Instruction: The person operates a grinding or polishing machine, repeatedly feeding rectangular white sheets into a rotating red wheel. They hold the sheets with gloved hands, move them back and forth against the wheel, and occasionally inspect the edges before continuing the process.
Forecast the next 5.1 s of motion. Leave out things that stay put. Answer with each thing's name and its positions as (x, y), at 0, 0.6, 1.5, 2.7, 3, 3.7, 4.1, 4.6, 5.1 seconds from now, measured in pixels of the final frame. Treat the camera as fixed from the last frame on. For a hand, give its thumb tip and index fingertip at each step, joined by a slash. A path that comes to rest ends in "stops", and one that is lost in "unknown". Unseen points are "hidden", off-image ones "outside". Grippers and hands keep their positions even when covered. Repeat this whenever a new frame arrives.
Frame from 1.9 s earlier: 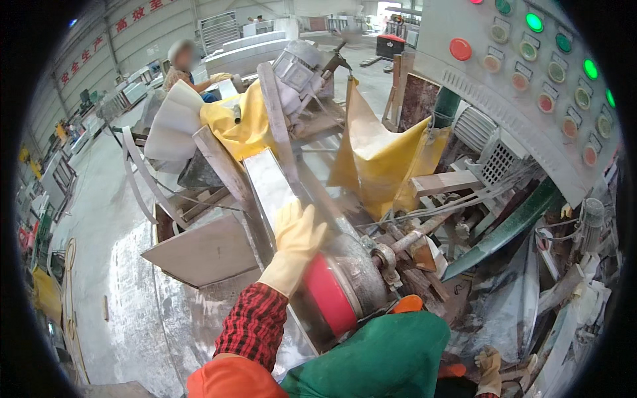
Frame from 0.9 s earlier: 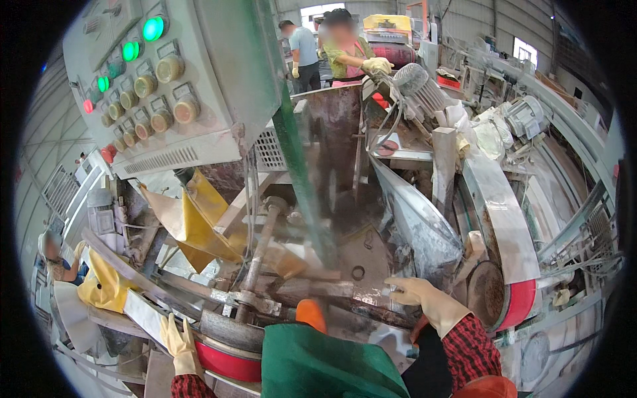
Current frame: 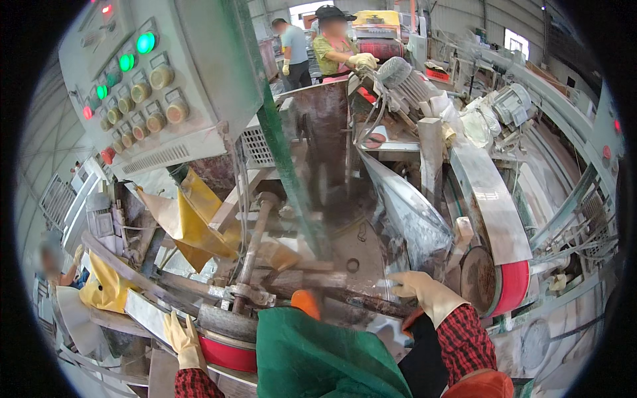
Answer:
white rectangular stone tile: (171, 328) (170, 328) (327, 228) (388, 247) (378, 241) (382, 238) (373, 249) (486, 220) (515, 259)
left hand: (188, 319)/(172, 312) (185, 321)/(170, 310) (304, 253)/(300, 222) (368, 237)/(370, 242) (351, 232)/(356, 237) (347, 216)/(352, 214) (332, 208)/(341, 211) (365, 250)/(360, 237) (363, 245)/(359, 235)
right hand: (390, 291)/(386, 277) (383, 287)/(379, 275) (359, 255)/(353, 245) (408, 223)/(401, 219) (385, 233)/(394, 219) (366, 250)/(362, 229) (368, 261)/(362, 241) (465, 233)/(478, 222) (503, 267)/(515, 262)

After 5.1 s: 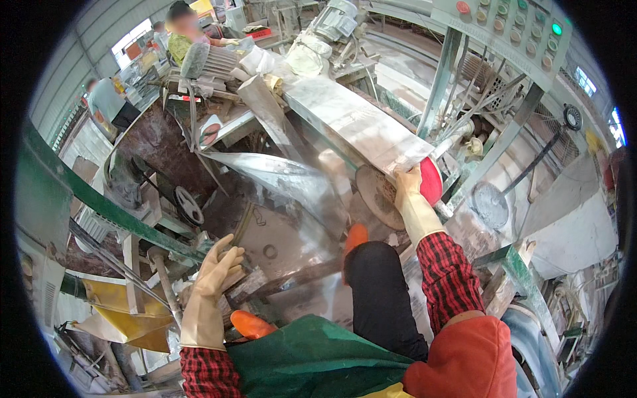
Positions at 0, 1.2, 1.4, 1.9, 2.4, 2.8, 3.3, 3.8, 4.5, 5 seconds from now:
white rectangular stone tile: (402, 156) (364, 151) stops
white rectangular stone tile: hidden outside outside outside outside outside (167, 287) (246, 238) (251, 254) (221, 245)
left hand: (235, 248)/(230, 238) outside outside outside outside outside (181, 318)/(159, 285) (246, 241)/(222, 220) (227, 242)/(234, 247) (201, 241)/(207, 244)
right hand: (397, 169)/(406, 157) (293, 246)/(285, 235) (295, 245)/(286, 236) (297, 255)/(284, 246) (296, 252)/(283, 246) (291, 257)/(281, 248) (258, 263)/(251, 256) (254, 239)/(244, 226) (260, 203)/(255, 199) (245, 270)/(232, 241)

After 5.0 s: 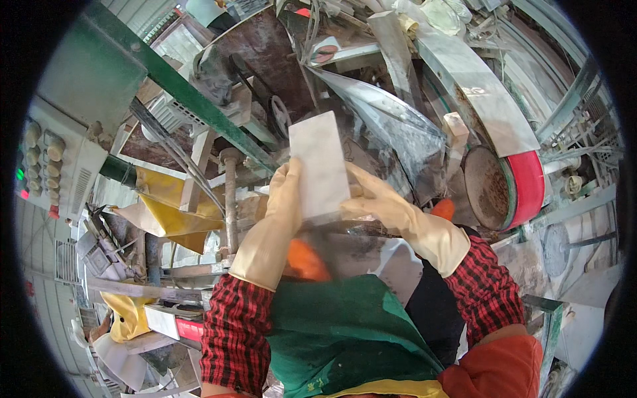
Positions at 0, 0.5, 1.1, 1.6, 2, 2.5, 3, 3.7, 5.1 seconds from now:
white rectangular stone tile: (320, 167) (336, 173) (398, 125) (527, 162) (519, 157) (531, 160) hidden hidden hidden
left hand: (297, 155)/(301, 160) (306, 158)/(306, 157) (360, 222)/(361, 193) (344, 212)/(344, 187) (342, 215)/(342, 189) (349, 215)/(349, 193) (360, 214)/(356, 204) (359, 214)/(356, 195) (359, 215)/(355, 202)
right hand: (341, 206)/(334, 167) (359, 187)/(343, 169) (411, 143)/(411, 128) (520, 171)/(527, 164) (511, 163)/(516, 168) (502, 154)/(511, 148) (403, 210)/(397, 199) (400, 200)/(392, 188) (395, 203)/(389, 190)

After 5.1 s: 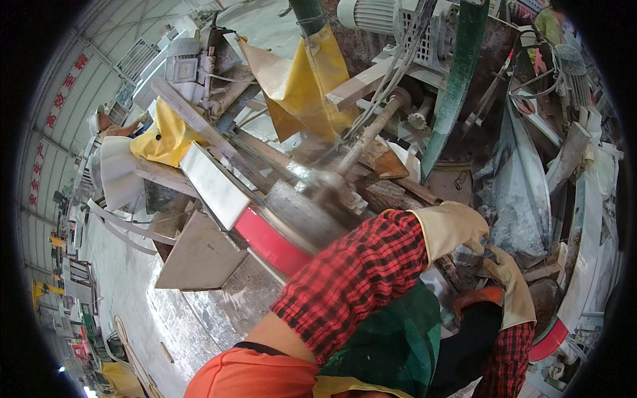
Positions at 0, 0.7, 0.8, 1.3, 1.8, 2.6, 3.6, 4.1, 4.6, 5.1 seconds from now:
white rectangular stone tile: (226, 202) (226, 202) (226, 202) (226, 202) (226, 202) (226, 202) (226, 202) (226, 202) (226, 202) (250, 230)
left hand: (479, 251)/(478, 237) (475, 253)/(479, 238) (476, 252)/(479, 238) (477, 253)/(479, 236) (476, 253)/(479, 238) (480, 252)/(478, 238) (476, 252)/(478, 237) (480, 250)/(476, 238) (489, 204)/(485, 188) (260, 218)/(236, 196)
right hand: (485, 261)/(487, 246) (486, 260)/(487, 245) (486, 260)/(488, 245) (486, 260)/(487, 245) (486, 261)/(487, 246) (485, 261)/(486, 246) (485, 260)/(486, 245) (485, 260)/(486, 246) (485, 257)/(486, 242) (474, 252)/(477, 233)

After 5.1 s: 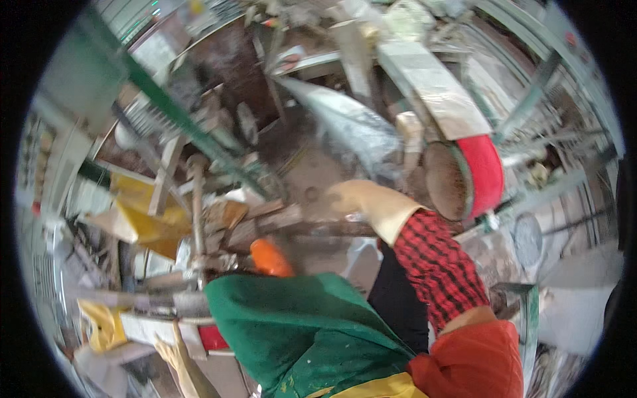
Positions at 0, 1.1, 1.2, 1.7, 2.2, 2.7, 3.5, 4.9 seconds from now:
white rectangular stone tile: (182, 337) (184, 194) (240, 169) (301, 176) (305, 185) (298, 174) (355, 125) (467, 126)
left hand: (181, 325)/(161, 324) (205, 223)/(194, 188) (258, 207)/(236, 165) (292, 175)/(293, 172) (291, 175)/(301, 178) (285, 168)/(292, 166) (306, 196)/(298, 172) (184, 205)/(181, 199)
right hand: (335, 208)/(328, 192) (303, 197)/(297, 186) (298, 184)/(291, 180) (315, 172)/(314, 147) (331, 145)/(331, 135) (315, 182)/(307, 164) (367, 137)/(375, 119) (329, 150)/(327, 134)

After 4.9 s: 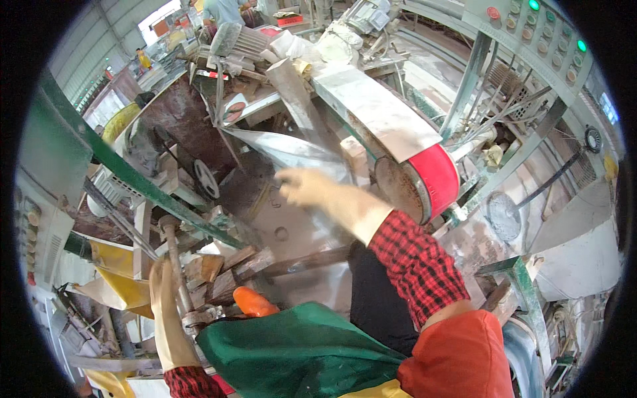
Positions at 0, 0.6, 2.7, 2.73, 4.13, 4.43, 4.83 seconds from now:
white rectangular stone tile: (164, 387) (179, 386) (213, 229) (213, 229) (406, 140) (426, 148) (425, 149)
left hand: (166, 265)/(163, 259) (182, 368)/(178, 368) (221, 216)/(231, 219) (221, 216)/(231, 219) (259, 241)/(254, 223) (262, 243)/(257, 224) (263, 245)/(259, 225)
right hand: (286, 191)/(282, 176) (287, 241)/(280, 233) (271, 254)/(263, 235) (270, 250)/(262, 233) (406, 150)/(412, 141) (422, 158)/(428, 154) (407, 154)/(414, 156)

